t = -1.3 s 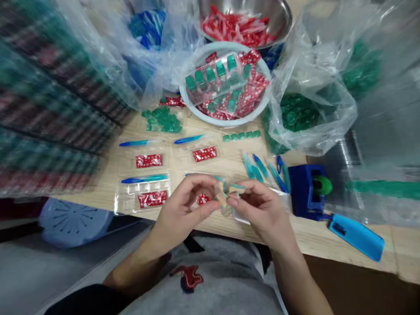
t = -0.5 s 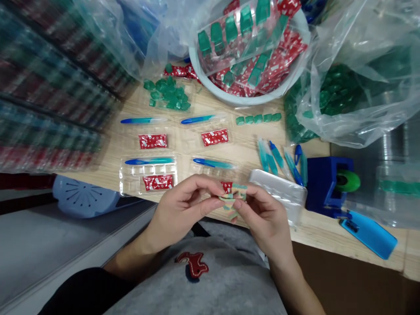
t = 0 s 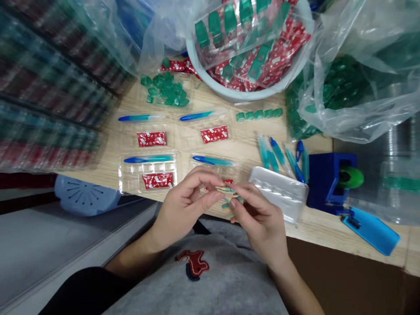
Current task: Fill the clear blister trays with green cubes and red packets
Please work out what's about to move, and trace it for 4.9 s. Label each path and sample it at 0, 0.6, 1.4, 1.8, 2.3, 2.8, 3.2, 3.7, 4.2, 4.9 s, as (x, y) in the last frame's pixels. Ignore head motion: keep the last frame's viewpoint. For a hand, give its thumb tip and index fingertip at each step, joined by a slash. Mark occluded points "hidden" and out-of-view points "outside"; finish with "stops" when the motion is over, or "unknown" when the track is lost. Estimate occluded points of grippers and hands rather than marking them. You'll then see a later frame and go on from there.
small stack of green and tan tabs: (227, 195) (226, 205) (226, 197) (229, 201) (222, 208) (194, 183) (193, 179) hidden hidden hidden
small stack of green and tan tabs: hidden hidden hidden hidden hidden (234, 190) (231, 189) (220, 191) (223, 194) (207, 168)
left hand: (222, 191)/(223, 188) (219, 194)/(230, 181) (217, 197)/(215, 193) (220, 200)/(222, 199) (211, 209)/(212, 206) (190, 184)/(195, 181) (189, 181)/(194, 176) (201, 190)/(208, 183) (212, 196)/(217, 196) (200, 170)/(198, 167)
right hand: (228, 201)/(225, 187) (225, 209)/(227, 188) (237, 201)/(237, 189) (233, 207)/(237, 179) (231, 215)/(232, 193) (234, 193)/(233, 179) (230, 192)/(228, 180) (221, 199)/(224, 178) (229, 209)/(233, 173) (376, 22)/outside

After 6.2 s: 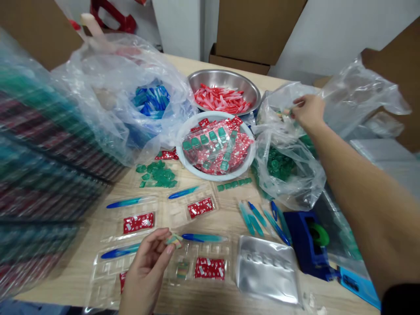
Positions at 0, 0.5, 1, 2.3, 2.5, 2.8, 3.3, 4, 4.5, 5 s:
small stack of green and tan tabs: (175, 239) (205, 247) (215, 259) (217, 276) (218, 278) (217, 272) (210, 273) (193, 267) (164, 217) (169, 218)
left hand: (170, 243)/(163, 232) (203, 245)/(205, 238) (204, 262)/(213, 252) (202, 275)/(210, 271) (207, 279)/(213, 274) (208, 275)/(213, 268) (201, 273)/(195, 267) (191, 273)/(195, 259) (164, 219)/(161, 213) (169, 218)/(174, 213)
right hand: (302, 99)/(288, 109) (233, 200)/(233, 190) (225, 259)/(214, 250) (229, 268)/(221, 269) (232, 264)/(223, 269) (231, 269)/(222, 276) (228, 262)/(221, 270) (203, 262)/(201, 260) (232, 233)/(232, 233) (230, 237)/(228, 234)

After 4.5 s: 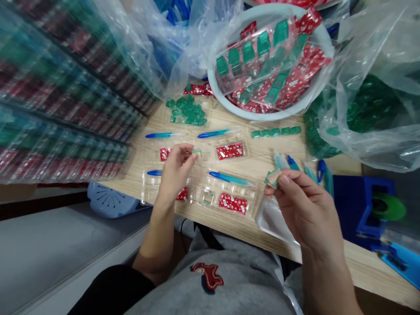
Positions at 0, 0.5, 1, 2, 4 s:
small stack of green and tan tabs: (196, 152) (201, 155) (205, 158) stops
small stack of green and tan tabs: (272, 179) (266, 180) (248, 184) (231, 175) hidden
left hand: (197, 155)/(193, 148) (201, 157)/(206, 153) (220, 169)/(224, 166) (229, 174)/(225, 174) unknown
right hand: (277, 176)/(277, 176) (272, 180)/(269, 177) (247, 185)/(247, 181) outside (367, 28)/(370, 20)

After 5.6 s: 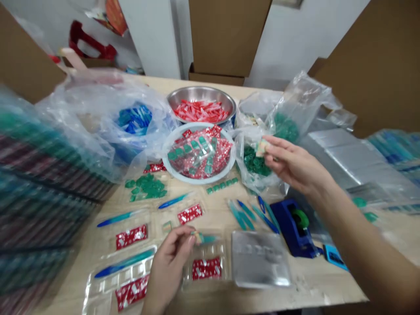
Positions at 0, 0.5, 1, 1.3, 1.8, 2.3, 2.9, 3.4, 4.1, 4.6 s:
small stack of green and tan tabs: (196, 236) (220, 244) (230, 254) (229, 262) (221, 258) (229, 268) (131, 249) (94, 246) (96, 247) (97, 248)
small stack of green and tan tabs: hidden hidden hidden hidden hidden hidden (240, 242) (229, 241) (195, 255) (202, 259)
left hand: (197, 234)/(193, 233) (217, 241)/(213, 239) (221, 259)/(225, 250) (225, 270)/(224, 260) (217, 264)/(212, 258) (226, 276)/(226, 266) (130, 252)/(128, 246) (87, 249)/(91, 243) (92, 247)/(87, 244) (197, 256)/(199, 252)
right hand: (260, 146)/(261, 140) (234, 251)/(235, 233) (231, 257)/(235, 242) (232, 270)/(232, 255) (234, 262)/(241, 250) (242, 280)/(247, 267) (232, 251)/(238, 236) (224, 247)/(227, 236) (195, 260)/(189, 248) (206, 247)/(198, 238)

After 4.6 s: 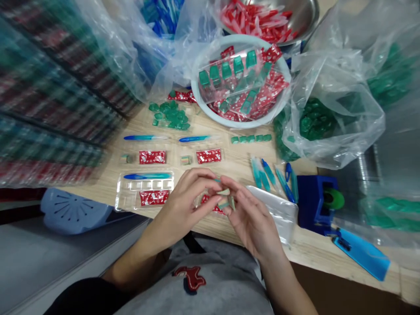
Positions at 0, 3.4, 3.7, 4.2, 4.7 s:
small stack of green and tan tabs: (224, 198) (182, 153) (215, 169) (237, 211) (235, 206)
left hand: (219, 194)/(222, 191) (183, 159)/(182, 161) (212, 173)/(211, 170) (225, 211)/(231, 204) (223, 209)/(225, 206)
right hand: (233, 189)/(224, 178) outside/(385, 26) (273, 136)/(276, 140) (245, 210)/(244, 213) (241, 201)/(250, 186)

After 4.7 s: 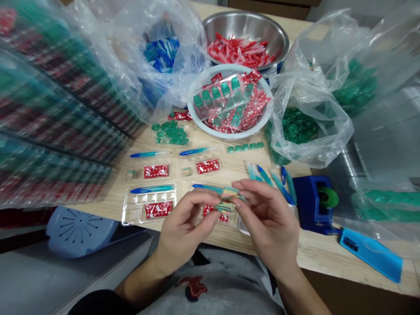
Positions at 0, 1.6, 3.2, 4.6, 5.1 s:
small stack of green and tan tabs: (225, 203) (128, 212) (139, 229) hidden hidden
clear blister tray with a row of green cubes: (218, 94) (218, 94) (218, 94) (222, 95) (202, 74)
left hand: (218, 208)/(218, 204) (129, 213)/(130, 209) outside (218, 125)/(225, 110) (182, 123)/(182, 121)

